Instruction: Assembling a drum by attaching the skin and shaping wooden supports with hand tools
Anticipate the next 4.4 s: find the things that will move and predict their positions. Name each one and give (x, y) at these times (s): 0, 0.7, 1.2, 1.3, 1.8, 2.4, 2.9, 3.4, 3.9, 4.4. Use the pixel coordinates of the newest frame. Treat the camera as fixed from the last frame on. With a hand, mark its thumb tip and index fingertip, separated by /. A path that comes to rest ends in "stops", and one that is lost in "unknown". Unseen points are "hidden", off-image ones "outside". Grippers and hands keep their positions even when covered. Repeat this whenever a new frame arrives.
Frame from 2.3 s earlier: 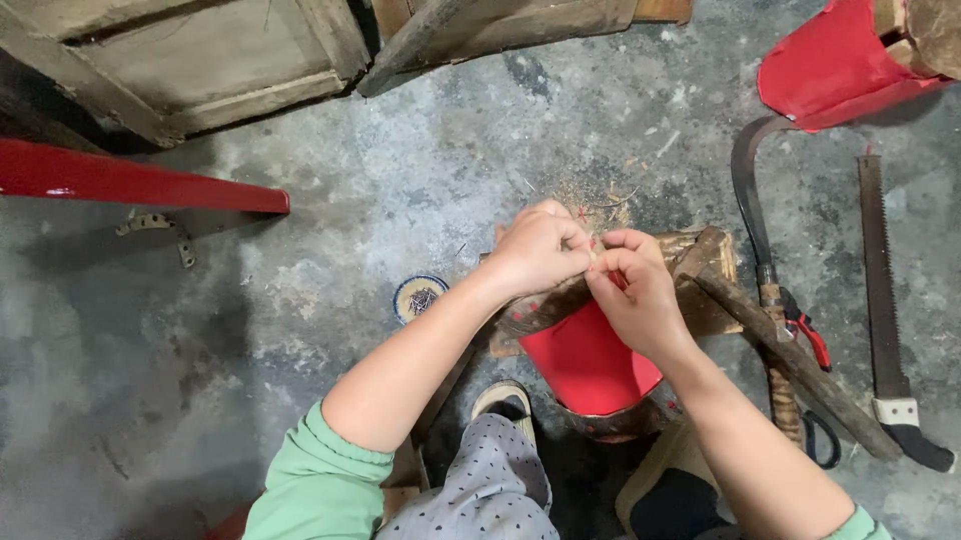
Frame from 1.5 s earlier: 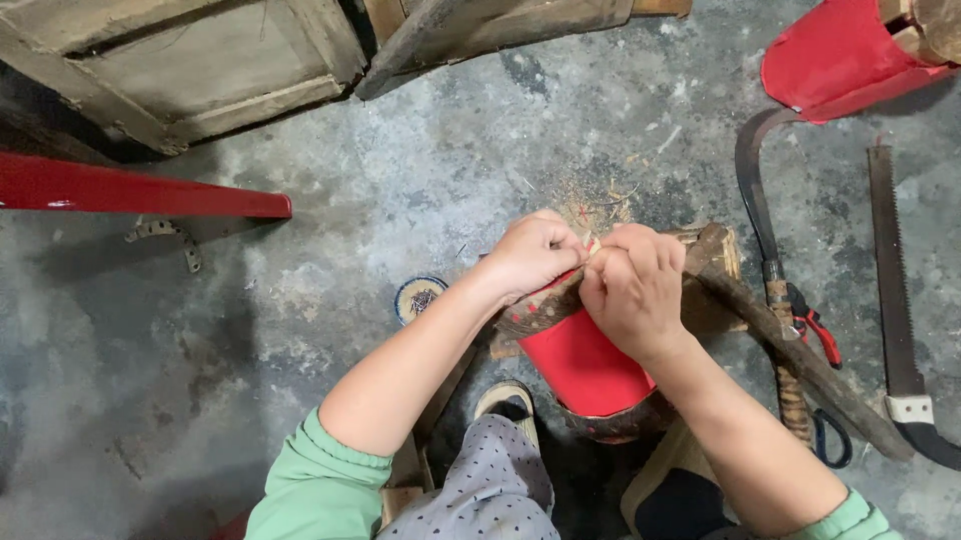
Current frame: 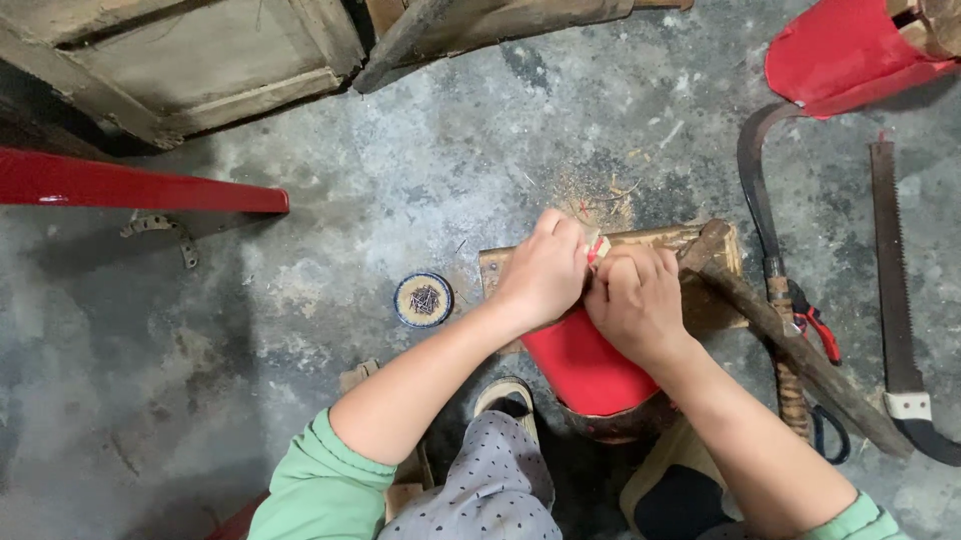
red drum with studded bands: (589, 351) (592, 354) (605, 349) (604, 349) (588, 343) (582, 346) (556, 286) (566, 289) (581, 284) (614, 288)
left hand: (583, 247)/(576, 256) (598, 255)/(587, 257) (574, 320)/(555, 265) (571, 315)/(553, 266) (458, 291)/(492, 316) (497, 285)/(517, 302) (488, 295)/(457, 231) (452, 296)/(468, 239) (477, 264)/(481, 261) (518, 274)/(526, 272)
right hand: (601, 271)/(609, 280) (605, 273)/(615, 281) (590, 296)/(587, 239) (591, 293)/(585, 242) (590, 283)/(581, 234) (596, 295)/(593, 233) (599, 370)/(660, 243) (635, 321)/(656, 244) (638, 283)/(658, 236) (733, 316)/(707, 272)

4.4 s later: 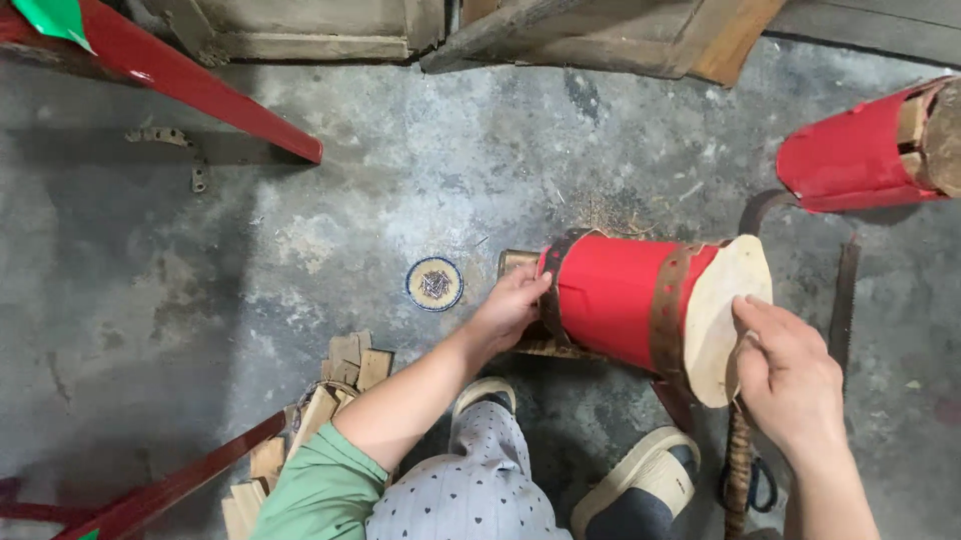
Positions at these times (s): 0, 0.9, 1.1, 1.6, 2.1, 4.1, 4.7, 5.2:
red drum with studded bands: (646, 305) (527, 90) (482, 92) (434, 85) (439, 86) (432, 93) stops
wooden-handled hammer: (774, 375) (774, 375) (774, 375) (774, 375) (774, 375) (774, 375) (811, 410) (764, 361)
left hand: (551, 274)/(558, 275) (461, 82)/(445, 64) (416, 78)/(407, 75) (368, 73)/(352, 56) (387, 80)/(348, 60) (433, 408)/(386, 359) (407, 469)/(364, 457) (332, 525)/(305, 515)
right hand: (754, 347)/(738, 306) (607, 79)/(600, 85) (532, 103)/(542, 85) (471, 94)/(497, 53) (492, 65)/(516, 49) outside/(892, 511) (819, 494)/(820, 475) (741, 401)/(766, 370)

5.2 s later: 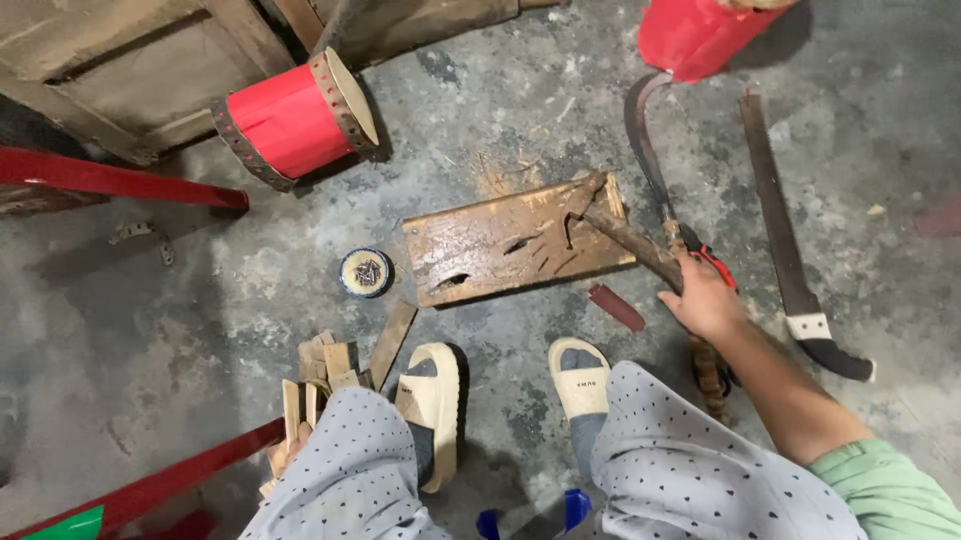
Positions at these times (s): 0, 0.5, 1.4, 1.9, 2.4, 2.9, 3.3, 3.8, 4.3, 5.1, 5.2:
wooden-handled hammer: (643, 247) (688, 256) (714, 266) stops
dark wooden slat: (390, 342) (390, 342) (395, 327) (381, 338) (483, 265) (608, 215) (598, 223) (621, 230) (614, 231) (604, 235) (605, 235)
pale wooden slat: hidden hidden (411, 334) (385, 347) (472, 252) (597, 202) (590, 219) (591, 223) (587, 224) (580, 229) (580, 229)
narrow wooden slat: (291, 413) (231, 400) (288, 419) stops
left hand: (333, 512)/(312, 511) (260, 414)/(258, 437) (394, 367)/(389, 357) (388, 366)/(372, 351) (452, 326)/(444, 262) (478, 219)/(492, 218) (484, 182)/(494, 185) (498, 186)/(506, 185) (497, 180)/(505, 182) (477, 155)/(480, 172) (492, 176)/(501, 182)
right hand: (659, 294)/(679, 257) (686, 296)/(710, 280) (678, 336)/(689, 327) (655, 314)/(659, 296) (483, 346)/(471, 262) (590, 217)/(590, 183) (574, 237)/(588, 206) (577, 239)/(590, 208) (575, 239)/(584, 209) (569, 245)/(578, 212) (568, 246)/(576, 212)

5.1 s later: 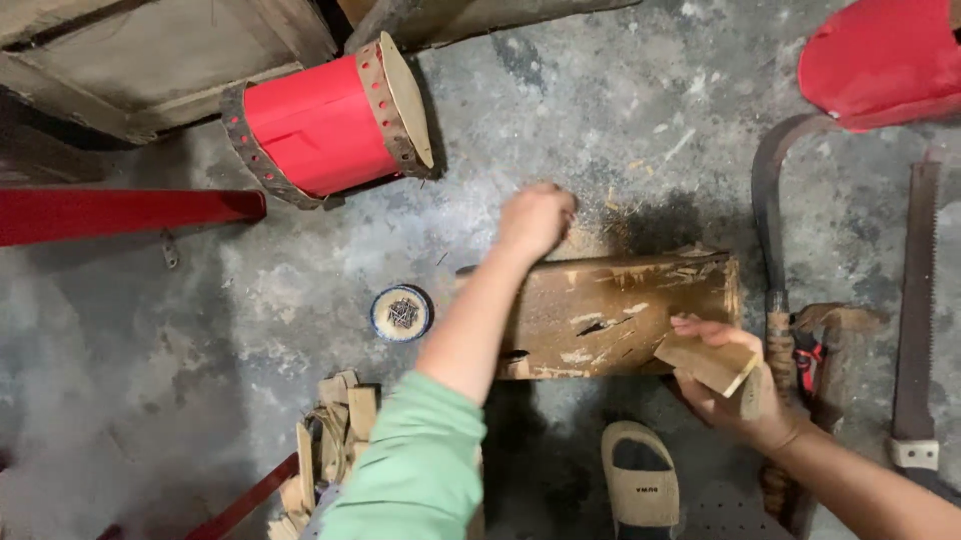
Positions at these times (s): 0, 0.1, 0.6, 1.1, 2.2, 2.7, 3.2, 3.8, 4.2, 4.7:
dark wooden slat: (746, 390) (748, 392) (756, 387) (738, 390) (706, 388) (706, 390) (702, 389) (717, 386) (767, 389) (790, 397)
pale wooden slat: (706, 361) (706, 363) (712, 361) (698, 361) (682, 367) (680, 369) (678, 367) (689, 364) (718, 359) (735, 362)
left hand: (563, 202)/(563, 222) (573, 221)/(582, 228) (586, 205)/(594, 216) (437, 253)/(437, 251) (438, 334)/(434, 323) (442, 311)/(436, 313) (438, 312)/(443, 317) (386, 301)/(358, 302) (536, 220)/(517, 213) (624, 218)/(588, 199)
right hand: (683, 374)/(709, 341) (683, 375)/(707, 341) (687, 375)/(708, 339) (678, 376)/(697, 342) (660, 381)/(677, 344) (657, 382)/(676, 343) (656, 381)/(677, 342) (645, 369)/(680, 323) (675, 364)/(712, 330) (710, 379)/(730, 338)

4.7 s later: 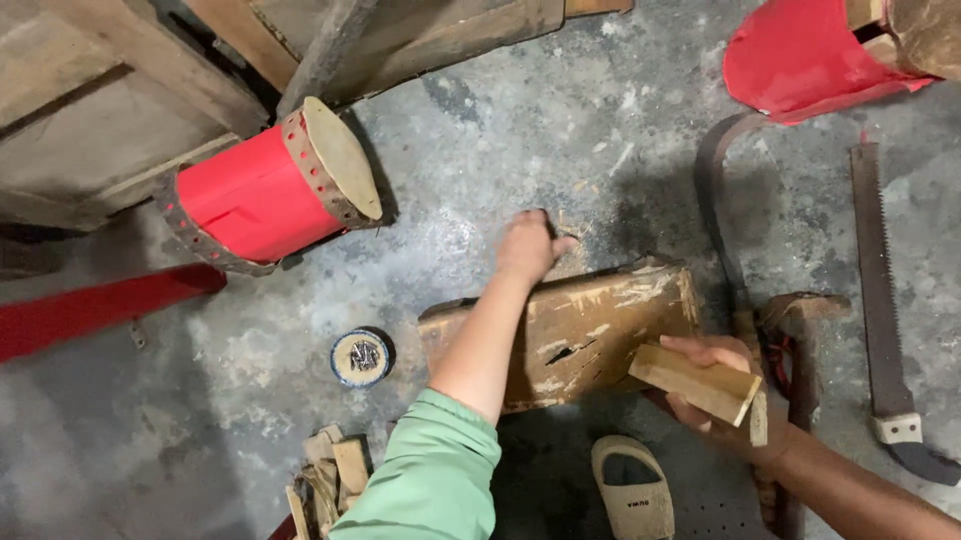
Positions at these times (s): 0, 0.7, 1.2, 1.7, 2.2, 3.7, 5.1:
dark wooden slat: (751, 414) (778, 376) (856, 465) (689, 457) (664, 425) (551, 355) (517, 358)
pale wooden slat: (695, 382) (749, 351) (828, 426) (657, 435) (641, 419) (537, 349) (463, 341)
left hand: (577, 242)/(542, 225) (548, 236)/(539, 247) (609, 447)/(595, 437) (655, 460)/(638, 377) (655, 439)/(638, 370) (548, 404)/(514, 385) (474, 381)/(455, 384)
right hand: (674, 402)/(688, 359) (731, 369)/(748, 325) (798, 438)/(835, 399) (636, 469)/(646, 420) (633, 473)/(657, 411) (774, 336)/(796, 318) (733, 372)/(762, 339)

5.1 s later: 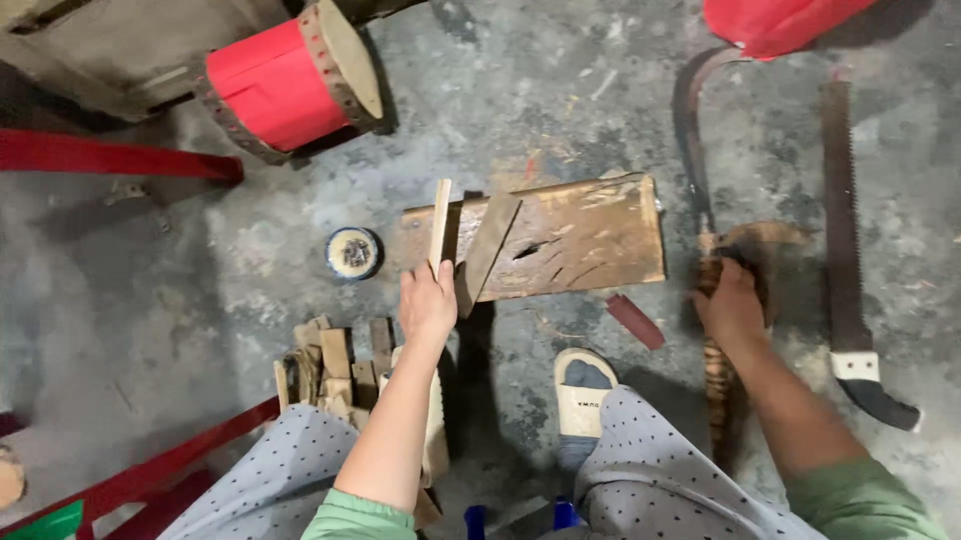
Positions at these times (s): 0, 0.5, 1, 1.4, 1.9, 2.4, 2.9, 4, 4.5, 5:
curved billhook knife: (706, 233) (720, 227) (727, 244) (617, 293) (574, 309) (590, 292) (579, 305) (579, 296) (601, 280) (606, 292)
dark wooden slat: (488, 252) (486, 249) (484, 224) (525, 218) (535, 231) (523, 241) (538, 231) (529, 229) (515, 236) (500, 236)
left hand: (445, 263)/(431, 273) (483, 315)/(455, 284) (459, 256)/(456, 238) (507, 234)/(511, 208) (495, 247)/(504, 232) (487, 248)/(500, 237) (487, 246)/(502, 238) (481, 257)/(492, 236) (484, 253)/(495, 228) (512, 244)/(500, 223)
right hand: (694, 296)/(725, 268) (704, 291)/(723, 281) (686, 319)/(693, 296) (632, 363)/(642, 357) (618, 374)/(628, 360) (634, 367)/(645, 354) (625, 375)/(636, 359) (634, 370)/(653, 374) (641, 360)/(652, 347) (645, 371)/(651, 348)

